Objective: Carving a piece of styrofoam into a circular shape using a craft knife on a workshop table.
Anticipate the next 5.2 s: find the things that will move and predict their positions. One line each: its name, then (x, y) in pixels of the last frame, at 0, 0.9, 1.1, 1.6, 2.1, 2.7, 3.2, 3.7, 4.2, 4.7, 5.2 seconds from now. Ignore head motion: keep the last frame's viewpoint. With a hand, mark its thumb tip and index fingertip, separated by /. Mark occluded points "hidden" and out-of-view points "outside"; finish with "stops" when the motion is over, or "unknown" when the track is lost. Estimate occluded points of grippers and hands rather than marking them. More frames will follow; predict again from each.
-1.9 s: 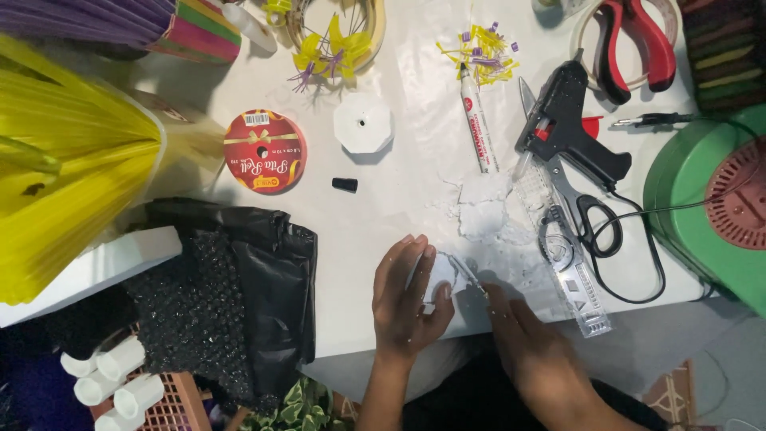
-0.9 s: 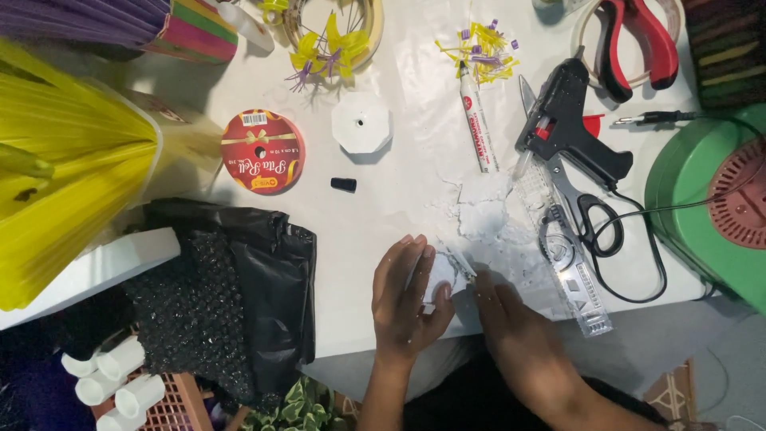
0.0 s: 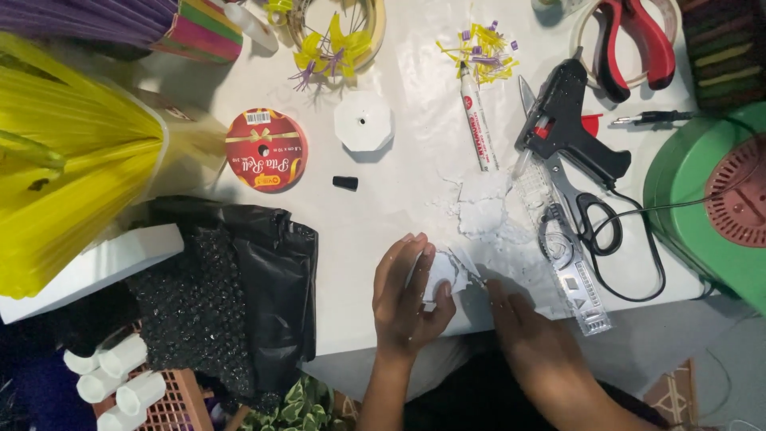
carved white styrofoam cylinder: (439, 275) (439, 284) (439, 285) (435, 285) (417, 278) (417, 277) (424, 277) stops
craft knife: (475, 277) (473, 273) (475, 277) (476, 279) (485, 272) (476, 294) (464, 293) (464, 291) (464, 290) (461, 284) (456, 277)
left hand: (439, 281)/(431, 251) (455, 295)/(431, 273) (450, 292)/(430, 275) (451, 296)/(426, 278) (444, 281)/(399, 268) (433, 290)/(423, 254) (450, 302)/(417, 250) (450, 295)/(418, 249) (448, 291)/(418, 248) stops
right hand: (520, 341)/(490, 282) (504, 324)/(479, 270) (511, 327)/(481, 272) (509, 330)/(489, 281) (506, 318)/(498, 274) (487, 338)/(481, 295) (471, 330)/(464, 288) (468, 328)/(464, 286) (474, 330)/(468, 288) (471, 330)/(468, 282) (468, 320)/(463, 274)

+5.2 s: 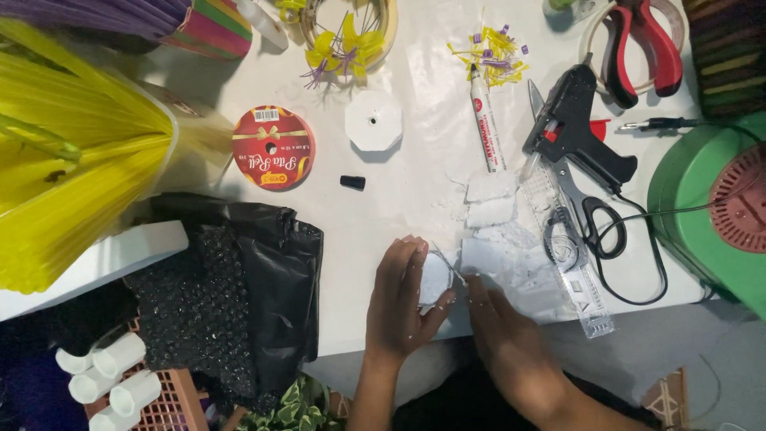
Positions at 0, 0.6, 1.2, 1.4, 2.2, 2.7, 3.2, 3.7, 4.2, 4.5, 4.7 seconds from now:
carved white styrofoam cylinder: (432, 275) (433, 274) (431, 276) (431, 275) (431, 277) (426, 280) (421, 279) (424, 275) (424, 276) (422, 277) (416, 282)
left hand: (451, 290)/(425, 248) (448, 287)/(423, 249) (450, 286)/(424, 248) (449, 286)/(424, 249) (457, 289)/(420, 247) (449, 289)/(416, 254) (442, 284)/(407, 254) (442, 280)/(412, 248) (442, 280)/(409, 250) (437, 283)/(407, 251) (435, 288)/(396, 258)
right hand: (473, 320)/(469, 275) (461, 315)/(456, 261) (475, 326)/(472, 279) (472, 324)/(467, 279) (468, 314)/(458, 265) (495, 318)/(463, 264) (484, 324)/(466, 276) (474, 322)/(459, 271) (478, 326)/(458, 269) (476, 322)/(458, 270) (472, 317)/(457, 277)

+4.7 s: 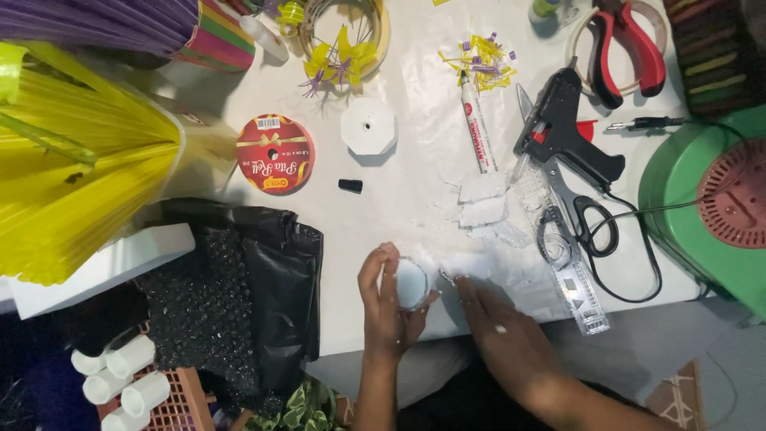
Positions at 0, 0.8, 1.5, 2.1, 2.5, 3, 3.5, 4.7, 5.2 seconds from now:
carved white styrofoam cylinder: (412, 281) (392, 279) (377, 287) stops
craft knife: (449, 278) (503, 264) (483, 268) (459, 297) (488, 311) stops
left hand: (432, 287)/(392, 258) (417, 289)/(374, 257) (376, 290)/(362, 252) (434, 226)/(445, 226) (468, 215)/(508, 163) (434, 208)/(463, 164) (407, 236)/(429, 152) (496, 242)/(488, 184) (475, 236)/(463, 191)
right hand: (470, 317)/(455, 279) (519, 263)/(487, 261) (495, 290)/(488, 246) (499, 266)/(471, 229) (471, 205)/(453, 187) (475, 252)/(470, 167) (452, 189)/(447, 145) (508, 240)/(488, 231) (505, 238)/(487, 207)

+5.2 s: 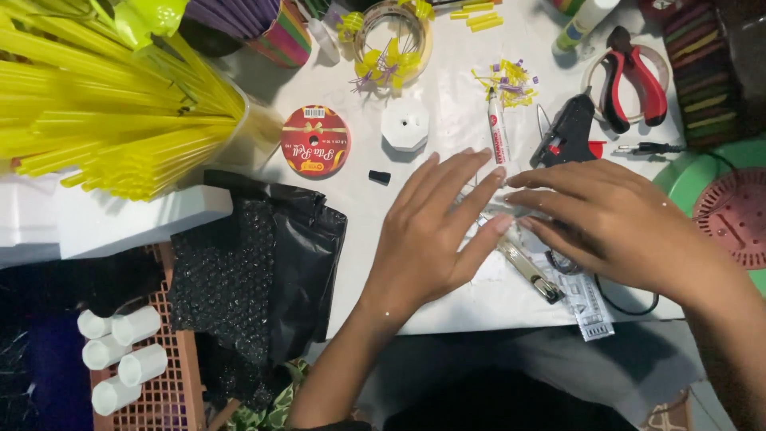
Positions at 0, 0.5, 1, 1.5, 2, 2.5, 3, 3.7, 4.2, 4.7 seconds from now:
carved white styrofoam cylinder: (413, 257) (413, 257) (409, 263) (492, 224) (515, 199) (504, 186) (533, 187) (523, 213) (532, 215) (532, 216)
small white octagonal pot: (405, 123) (405, 123) (405, 123) (408, 124) (424, 142) (423, 182) (414, 190) (457, 219) (466, 225) (468, 230)
left hand: (507, 217)/(502, 176) (428, 206)/(442, 174) (418, 297)/(375, 222) (416, 173)/(399, 84) (419, 140)/(435, 122) (427, 205)/(437, 148) (419, 221)/(394, 155) (464, 260)/(436, 180) (473, 265)/(445, 189) (475, 268)/(448, 196)
right hand: (529, 229)/(514, 201) (486, 238)/(487, 160) (422, 297)/(406, 238) (501, 261)/(507, 185) (510, 243)/(546, 170) (498, 220)/(532, 175) (524, 229)/(556, 160) (530, 261)/(540, 183) stops

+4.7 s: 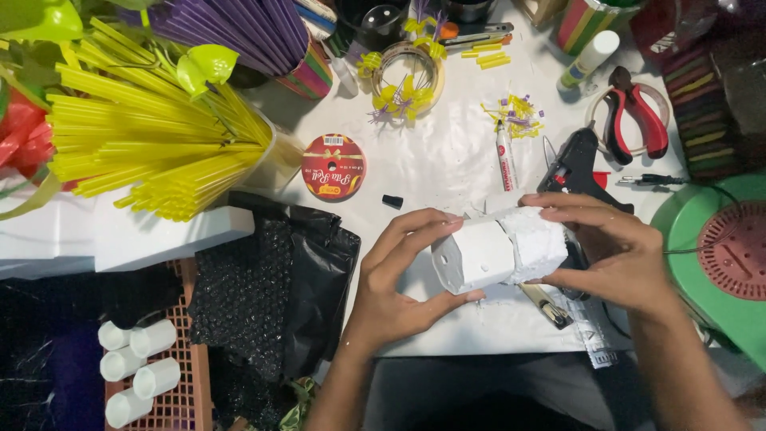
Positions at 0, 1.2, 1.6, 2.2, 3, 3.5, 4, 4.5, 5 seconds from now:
carved white styrofoam cylinder: (534, 243) (530, 256) (483, 250) (439, 261) (486, 222) (428, 251) stops
small white octagonal pot: (473, 255) (472, 278) (426, 255) (415, 255) (437, 251) (415, 253) stops
left hand: (480, 291)/(455, 224) (482, 312)/(442, 254) (451, 293)/(421, 229) (442, 267)/(424, 224) (445, 277)/(423, 227) (440, 273)/(417, 227) (438, 272)/(417, 227) (440, 275)/(414, 226) (441, 279)/(413, 224)
right hand: (535, 283)/(544, 218) (541, 291)/(547, 226) (493, 289)/(503, 217) (442, 293)/(426, 244) (487, 256)/(500, 181) (432, 282)/(430, 222) (432, 283)/(432, 225) (436, 282)/(434, 220) (439, 286)/(436, 214)

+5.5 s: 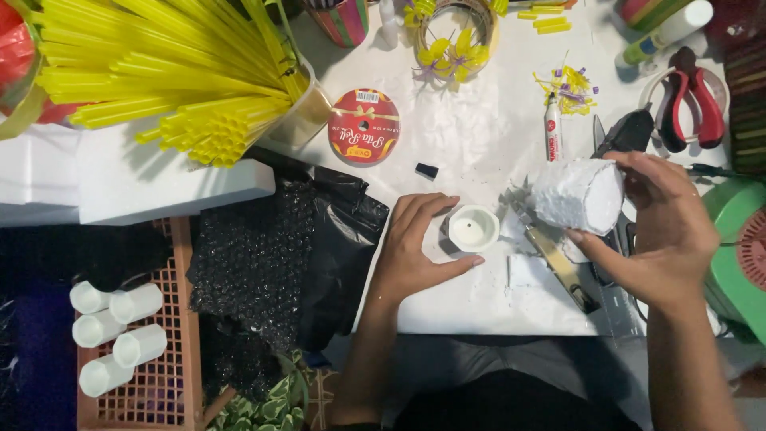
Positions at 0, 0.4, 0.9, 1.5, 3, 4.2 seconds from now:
carved white styrofoam cylinder: (578, 195) (579, 210) (567, 225) (572, 226) (592, 216) (612, 224)
right hand: (573, 234)/(629, 156) (572, 245)/(638, 170) (562, 259)/(625, 190) (561, 262)/(632, 195) (575, 248)/(655, 197) (592, 255)/(660, 205)

